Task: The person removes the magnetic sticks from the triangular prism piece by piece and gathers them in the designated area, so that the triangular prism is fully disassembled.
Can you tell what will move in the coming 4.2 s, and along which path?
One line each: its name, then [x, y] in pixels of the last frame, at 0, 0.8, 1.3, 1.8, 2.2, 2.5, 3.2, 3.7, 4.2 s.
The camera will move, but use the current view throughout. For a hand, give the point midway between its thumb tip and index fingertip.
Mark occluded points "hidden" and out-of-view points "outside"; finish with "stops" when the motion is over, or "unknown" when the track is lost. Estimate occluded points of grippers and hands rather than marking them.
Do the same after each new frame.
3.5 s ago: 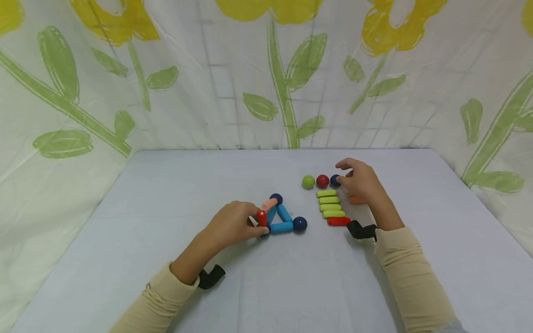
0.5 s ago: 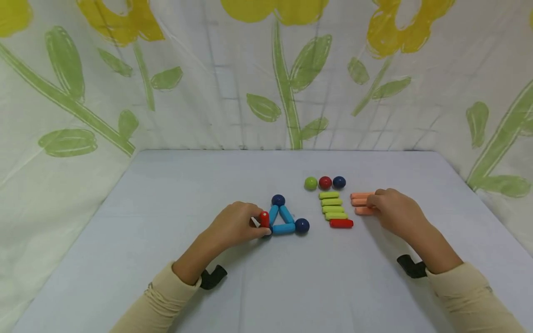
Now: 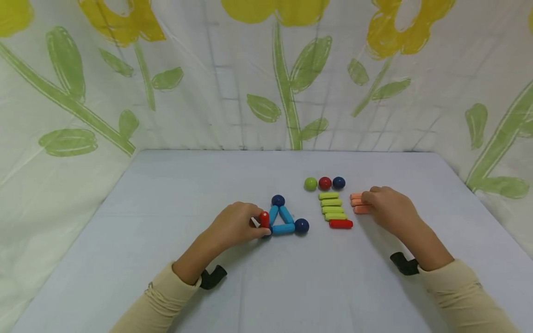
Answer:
red magnetic stick: [264, 220] [266, 224] [274, 233] [335, 241] [341, 232] [342, 232] hidden hidden hidden
right hand: [360, 209] [263, 228] [269, 237] [332, 245] [343, 238] [343, 233] [313, 231] [291, 233] [296, 227]

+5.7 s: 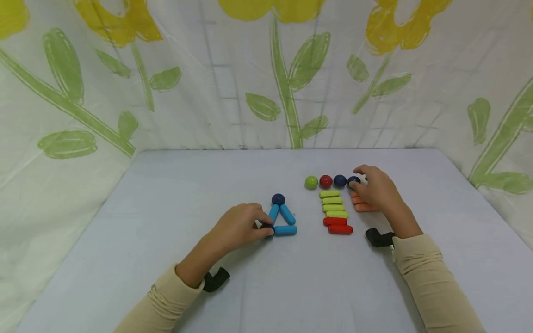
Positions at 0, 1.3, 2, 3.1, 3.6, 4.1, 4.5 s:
light blue magnetic stick: [287, 215] [299, 225] [327, 250] hidden [344, 237] stops
light blue magnetic stick: [286, 230] [286, 230] [286, 230] [286, 230] [281, 236] [282, 243] [317, 265]
right hand: [349, 178] [304, 231] [331, 252] [311, 232] [286, 239] [286, 245] [321, 261]

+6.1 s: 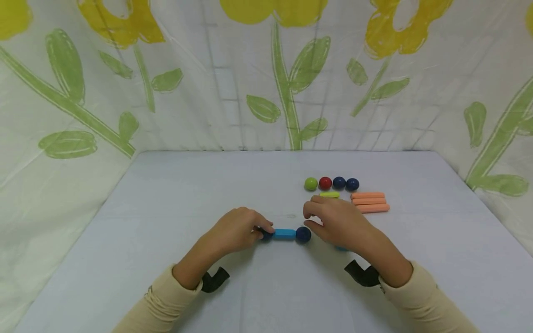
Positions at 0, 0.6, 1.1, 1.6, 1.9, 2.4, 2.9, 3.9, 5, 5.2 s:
dark blue magnetic ball: [303, 235] [304, 239] [326, 198] [365, 179] [369, 185] [366, 186] [367, 185] stops
light blue magnetic stick: [285, 234] [283, 238] [284, 238] [284, 238] [284, 238] [284, 238] [284, 238] [290, 256] [349, 267] [349, 260]
right hand: [304, 226] [298, 246] [317, 205] [361, 176] [363, 182] [362, 182] [332, 192] [293, 258] [352, 271] [353, 262]

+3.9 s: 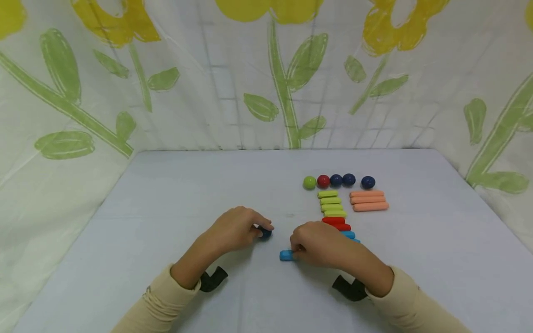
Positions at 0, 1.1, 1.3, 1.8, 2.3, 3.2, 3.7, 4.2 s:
light blue magnetic stick: [288, 255] [347, 266] [347, 259] [343, 253] [350, 252] stops
dark blue magnetic ball: [265, 233] [265, 233] [265, 233] [263, 236] [232, 284] [276, 270] [321, 226] [381, 174]
right hand: [291, 258] [350, 270] [351, 262] [345, 255] [230, 312] [266, 286] [313, 230] [372, 173]

